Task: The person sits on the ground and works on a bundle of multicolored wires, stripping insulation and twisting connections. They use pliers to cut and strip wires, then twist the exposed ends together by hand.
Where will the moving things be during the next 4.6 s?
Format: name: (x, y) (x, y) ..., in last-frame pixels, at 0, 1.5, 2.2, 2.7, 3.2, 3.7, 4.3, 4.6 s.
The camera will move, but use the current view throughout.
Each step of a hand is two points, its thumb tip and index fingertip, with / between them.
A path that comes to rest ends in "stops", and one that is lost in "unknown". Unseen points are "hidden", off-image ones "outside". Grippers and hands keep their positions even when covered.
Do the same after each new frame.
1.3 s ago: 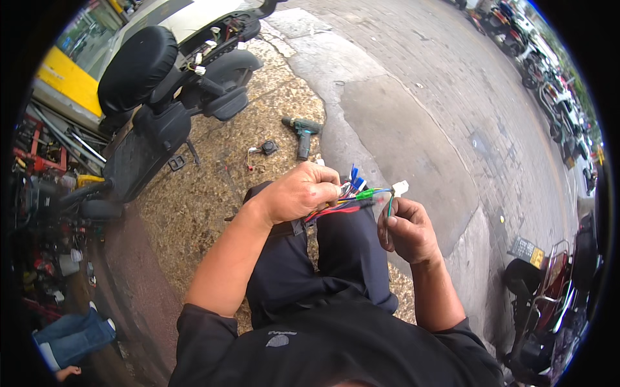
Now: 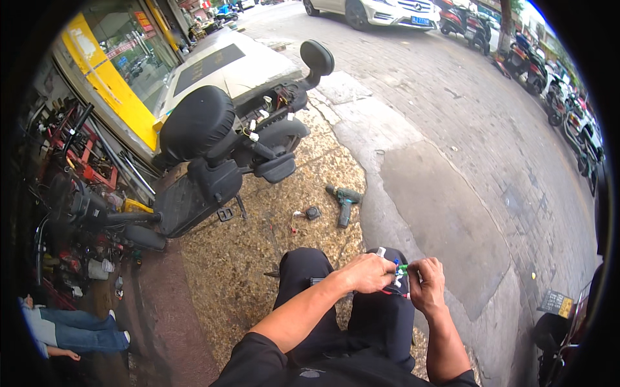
finned metal controller with multicolored wire bundle: (399, 274) (384, 293) (399, 298) (392, 292) (409, 297) (409, 295) (409, 290) (404, 290)
left hand: (391, 279)/(391, 274) (396, 261)/(391, 265) (408, 283)/(402, 281) (409, 263)/(395, 268) (419, 282)/(408, 284) (414, 280)/(409, 281) (400, 298)/(405, 289) (391, 292)/(397, 285)
right hand: (410, 270)/(409, 268) (410, 288)/(412, 286) (411, 286)/(412, 284) (417, 295)/(421, 294) (418, 289)/(422, 288) (418, 293)/(421, 291) (418, 286)/(419, 283) (419, 287)/(419, 284)

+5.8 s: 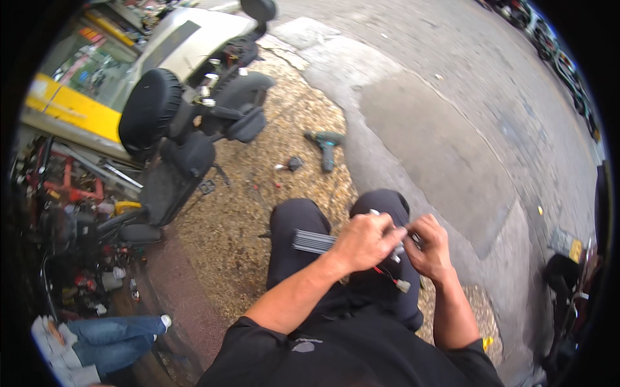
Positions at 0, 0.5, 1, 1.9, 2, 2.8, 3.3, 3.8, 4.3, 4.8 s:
finned metal controller with multicolored wire bundle: (397, 248) (398, 235) (398, 227) (399, 231) (399, 232) (392, 235) (389, 235) stops
left hand: (397, 230)/(388, 230) (398, 222)/(390, 231) (398, 233)/(393, 240) (393, 242)/(389, 244) (392, 246)/(389, 245) (395, 250)/(392, 255) (378, 246)/(379, 239) (380, 242)/(381, 233) (376, 240)/(377, 241) (375, 242)/(375, 241)
right hand: (406, 237)/(406, 233) (406, 238)/(404, 243) (408, 226)/(401, 228) (401, 237)/(399, 238) (400, 238)/(400, 239) (401, 244)/(401, 243) (403, 238)/(403, 246) (408, 234)/(406, 241) (404, 224)/(400, 230) (401, 224)/(397, 231)

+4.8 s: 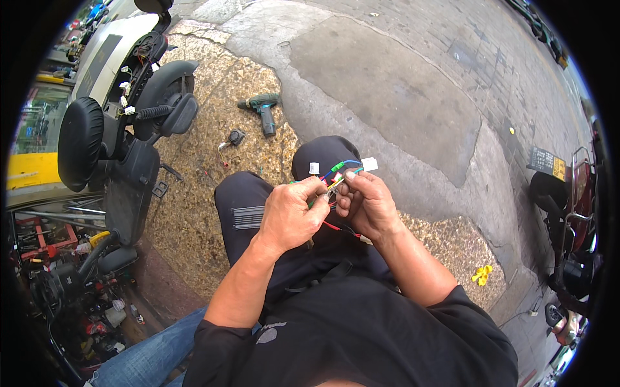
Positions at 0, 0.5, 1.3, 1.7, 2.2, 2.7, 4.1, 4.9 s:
left hand: (322, 199)/(322, 197) (323, 198)/(322, 198) (325, 200)/(323, 198) (327, 200)/(323, 198) (327, 202)/(321, 198) (332, 192)/(332, 190) (328, 197)/(324, 199) (340, 189)/(332, 188)

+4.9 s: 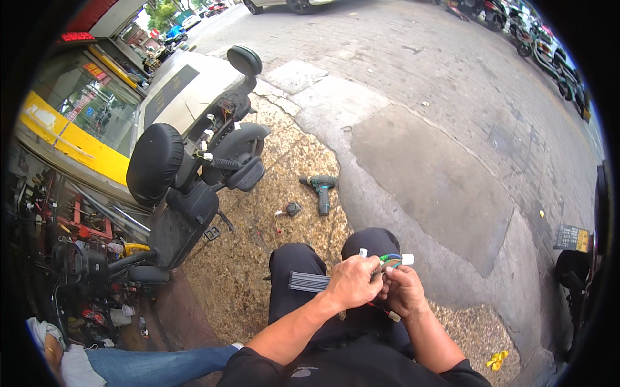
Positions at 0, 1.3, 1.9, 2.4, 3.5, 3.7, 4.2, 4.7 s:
finned metal controller with multicolored wire bundle: (384, 265) (378, 267) (376, 267) (377, 264) (373, 279) (372, 278) (366, 278) (366, 277)
left hand: (379, 273)/(373, 271) (371, 277)/(364, 275) (367, 276)/(365, 278) (370, 273)/(369, 274) (363, 271)/(362, 270) (360, 267)/(360, 266) (364, 252)/(363, 262) (374, 258)/(370, 267)

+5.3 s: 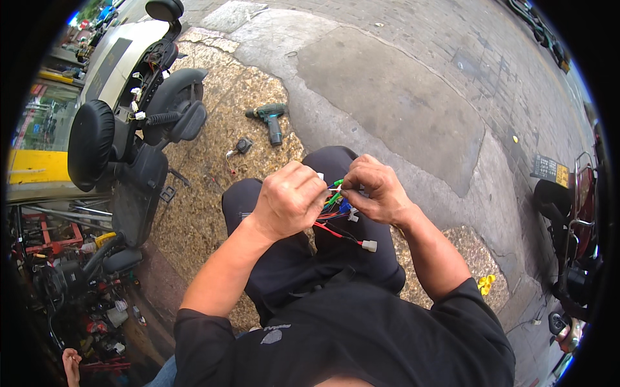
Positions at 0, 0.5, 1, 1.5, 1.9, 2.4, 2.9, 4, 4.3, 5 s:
finned metal controller with multicolored wire bundle: (333, 203) (336, 205) (341, 205) (348, 204) (346, 205) (329, 203) (342, 198) (333, 204) stops
left hand: (325, 188)/(319, 188) (328, 195)/(327, 201) (324, 206)/(321, 203) (346, 198)/(342, 191) (343, 197)/(338, 198) (314, 196)/(311, 204) (336, 199)/(331, 191) (319, 198)/(322, 194) (320, 197)/(322, 196) (323, 199)/(325, 194)
right hand: (346, 194)/(347, 189) (349, 197)/(347, 192) (350, 199)/(351, 195) (354, 199)/(351, 189) (351, 200)/(351, 193) (357, 196)/(357, 190) (357, 187)/(354, 179) (356, 195)/(352, 189) stops

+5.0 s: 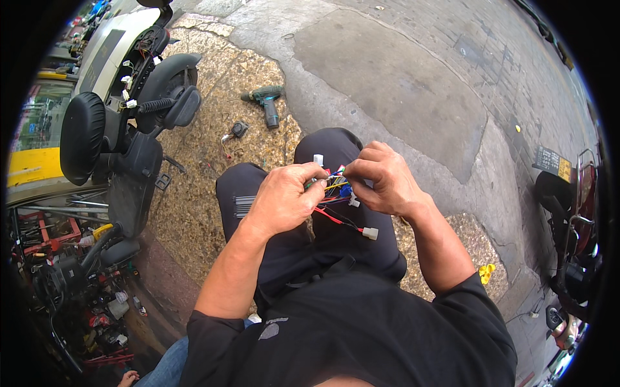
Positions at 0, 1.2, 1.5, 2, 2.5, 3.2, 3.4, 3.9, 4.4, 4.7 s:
left hand: (321, 184)/(323, 179) (323, 189)/(322, 188) (327, 190)/(323, 185) (329, 196)/(326, 187) (331, 196)/(329, 190) (333, 198)/(337, 190) (333, 199)/(339, 192) (335, 197)/(337, 192) stops
right hand: (355, 183)/(350, 176) (357, 184)/(350, 177) (356, 185)/(349, 176) (358, 189)/(353, 182) (363, 188)/(352, 173) (361, 192)/(357, 185) (360, 193)/(358, 185) (358, 193)/(354, 185) stops

